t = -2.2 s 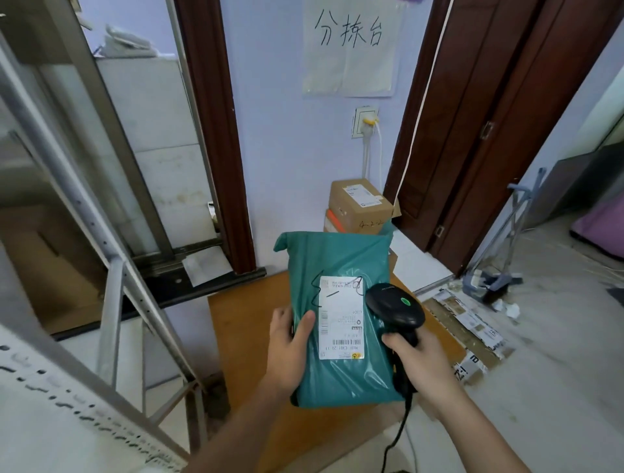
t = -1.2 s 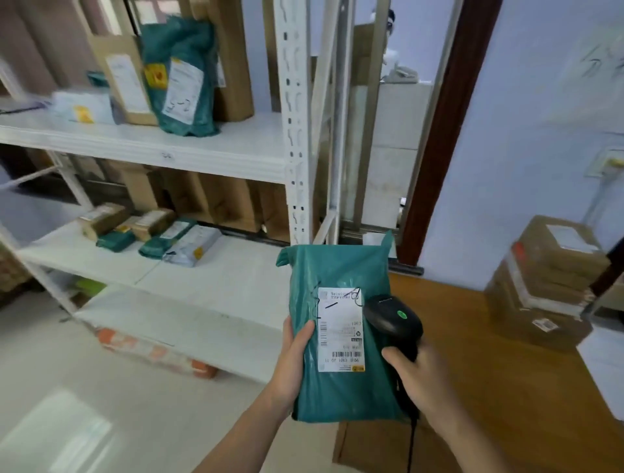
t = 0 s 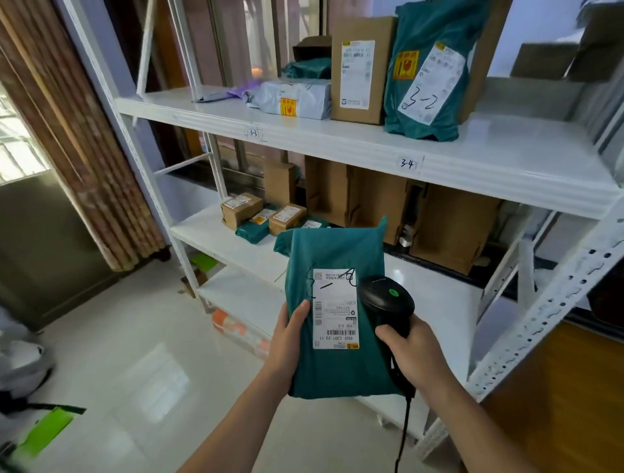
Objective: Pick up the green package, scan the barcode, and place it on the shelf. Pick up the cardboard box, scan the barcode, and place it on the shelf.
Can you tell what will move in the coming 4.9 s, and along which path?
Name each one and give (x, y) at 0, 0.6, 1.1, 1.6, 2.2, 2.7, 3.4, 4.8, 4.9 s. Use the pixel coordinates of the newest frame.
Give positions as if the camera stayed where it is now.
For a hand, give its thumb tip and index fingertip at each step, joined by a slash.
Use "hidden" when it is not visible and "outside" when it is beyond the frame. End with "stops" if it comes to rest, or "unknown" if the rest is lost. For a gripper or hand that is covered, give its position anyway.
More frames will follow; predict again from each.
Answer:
green plastic mailer package: (337, 312) (345, 278) (355, 274) (363, 275) (363, 267) (361, 258) (358, 250) stops
black handheld barcode scanner: (387, 301) (369, 250) (369, 243) (377, 246) (373, 239) (369, 226) (472, 329) outside outside
left hand: (307, 300)/(308, 294) (318, 242)/(319, 246) (328, 238)/(331, 243) (341, 241)/(339, 247) (340, 249)/(339, 246) (346, 236)/(349, 222) (449, 302)/(481, 288) outside outside
right hand: (377, 326)/(376, 325) (360, 267)/(360, 267) (357, 254)/(357, 257) (369, 257)/(368, 258) (367, 250)/(367, 251) (362, 238)/(363, 234) (446, 355)/(451, 335) outside outside

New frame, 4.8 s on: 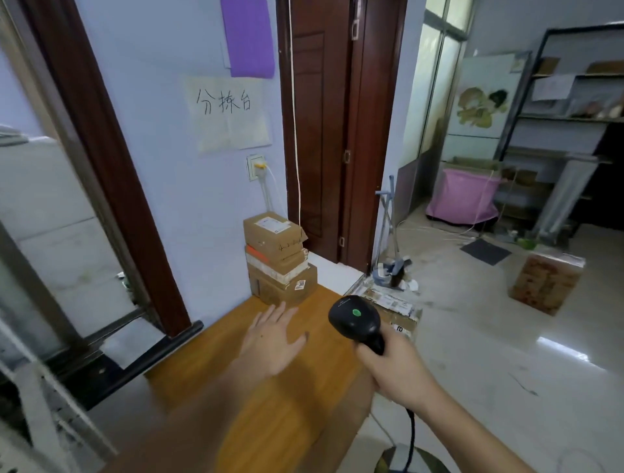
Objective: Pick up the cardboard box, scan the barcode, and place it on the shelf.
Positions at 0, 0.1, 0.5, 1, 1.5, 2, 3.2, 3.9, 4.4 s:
black handheld barcode scanner: (356, 320) (356, 301) (340, 252) (312, 239) (312, 240) (313, 226) (341, 283) (333, 410) outside
plain cardboard box with white label: (273, 234) (273, 234) (273, 234) (274, 231) (278, 230) (284, 240) (302, 289) (269, 391) outside
left hand: (309, 327)/(297, 300) (312, 310)/(298, 287) (307, 264)/(293, 253) (283, 229)/(262, 236) (285, 229)/(264, 247) (291, 259)/(271, 252) (319, 328)/(281, 314) (292, 451)/(244, 431) outside
right hand: (355, 346)/(357, 346) (356, 324)/(359, 323) (340, 267)/(343, 267) (310, 252)/(312, 251) (309, 250)/(311, 251) (310, 238)/(314, 240) (342, 303)/(347, 305) (336, 452)/(343, 449) outside

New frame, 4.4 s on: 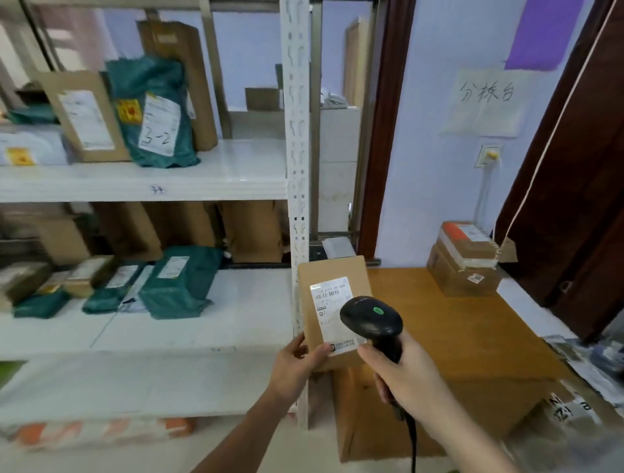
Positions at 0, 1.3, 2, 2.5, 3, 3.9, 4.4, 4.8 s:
black handheld barcode scanner: (372, 321) (169, 139) (212, 121) (231, 129) (254, 140) (238, 155) (302, 185) (428, 230)
plain cardboard box with white label: (334, 310) (176, 153) (236, 127) (246, 120) (245, 115) (239, 116) stops
left hand: (336, 346)/(319, 334) (162, 194)/(152, 172) (231, 154)/(203, 129) (245, 141)/(209, 127) (250, 133)/(215, 125) (257, 161)/(255, 155) (310, 196)/(318, 187) (413, 230)/(408, 214)
right hand: (359, 346)/(363, 340) (158, 169)/(169, 187) (205, 142)/(210, 148) (221, 148)/(226, 152) (242, 156)/(246, 150) (228, 173)/(233, 182) (291, 206)/(294, 218) (411, 250)/(416, 263)

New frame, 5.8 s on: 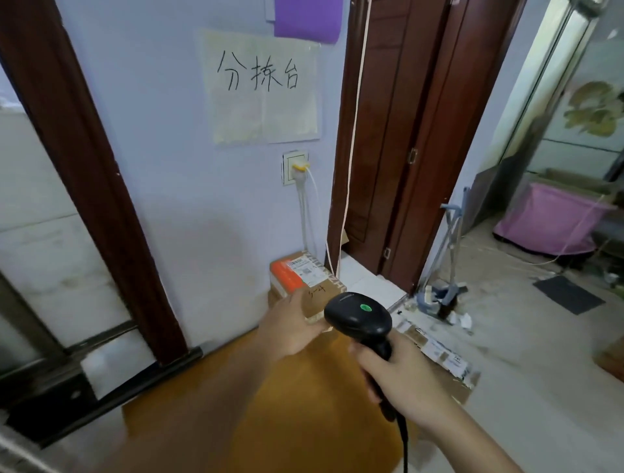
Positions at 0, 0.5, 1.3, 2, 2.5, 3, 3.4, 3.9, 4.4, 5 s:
black handheld barcode scanner: (359, 318) (351, 275) (349, 275) (353, 284) (358, 300) (362, 390) outside outside hidden hidden
cardboard box with orange patch: (305, 280) (304, 275) (315, 286) (327, 313) (327, 325) (318, 395) (313, 457) outside hidden hidden
left hand: (339, 317)/(314, 285) (323, 282)/(288, 287) (331, 298)/(295, 297) (332, 343)/(303, 317) (338, 355)/(300, 329) (323, 449)/(277, 393) outside/(261, 458) outside unknown
right hand: (351, 346)/(359, 354) (347, 291)/(352, 296) (342, 290)/(349, 297) (349, 303)/(353, 304) (352, 321)/(354, 319) (352, 427)/(358, 433) outside unknown

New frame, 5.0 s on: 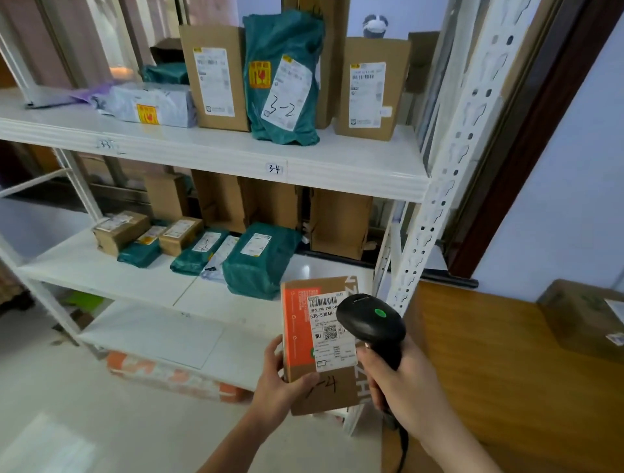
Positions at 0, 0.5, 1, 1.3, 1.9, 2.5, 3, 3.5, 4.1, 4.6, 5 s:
black handheld barcode scanner: (372, 322) (352, 269) (317, 254) (314, 259) (309, 262) (317, 272) (311, 262) (373, 300) (588, 447) outside outside
cardboard box with orange patch: (325, 342) (317, 312) (302, 306) (299, 309) (296, 309) (300, 276) (302, 270) (302, 270) (302, 270) hidden hidden
left hand: (321, 376)/(289, 336) (310, 313)/(291, 298) (290, 298)/(279, 291) (291, 298)/(278, 296) (285, 307)/(273, 326) (291, 273)/(290, 281) (306, 289)/(301, 282) (353, 342)/(359, 326) (506, 429)/(508, 406) (584, 388)/(580, 369) (610, 361)/(599, 345)
right hand: (355, 351)/(359, 345) (341, 287)/(343, 282) (309, 268)/(311, 268) (307, 270)/(309, 270) (302, 274)/(304, 271) (309, 284)/(312, 278) (301, 274)/(305, 271) (357, 312)/(364, 306) (557, 458)/(564, 449) outside outside

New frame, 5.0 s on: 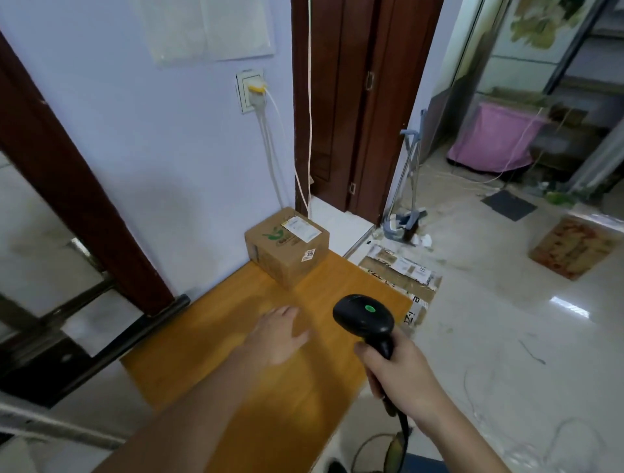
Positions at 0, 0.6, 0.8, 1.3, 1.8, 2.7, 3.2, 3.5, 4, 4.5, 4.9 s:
black handheld barcode scanner: (365, 318) (338, 234) (338, 238) (339, 239) (341, 239) (341, 258) (343, 258) (341, 259) (338, 257) (351, 255) (351, 268)
cardboard box with green logo: (287, 244) (287, 244) (288, 239) (288, 243) (294, 265) (306, 288) (306, 289) (307, 290) stops
left hand: (312, 328)/(299, 306) (298, 251)/(279, 257) (287, 239)/(266, 260) (293, 245)/(272, 259) (294, 265)/(271, 276) (305, 306)/(281, 294) (306, 310)/(281, 297) (307, 307)/(280, 298) (307, 307)/(280, 298) (309, 308)/(277, 299) (316, 300)/(283, 301)
right hand: (356, 346)/(357, 332) (333, 252)/(333, 244) (334, 254)/(335, 246) (336, 254)/(335, 243) (336, 254)/(339, 253) (339, 273)/(341, 274) (340, 273)/(342, 275) (340, 273)/(342, 278) (337, 272)/(341, 279) (347, 270)/(349, 273) (348, 282)/(350, 286)

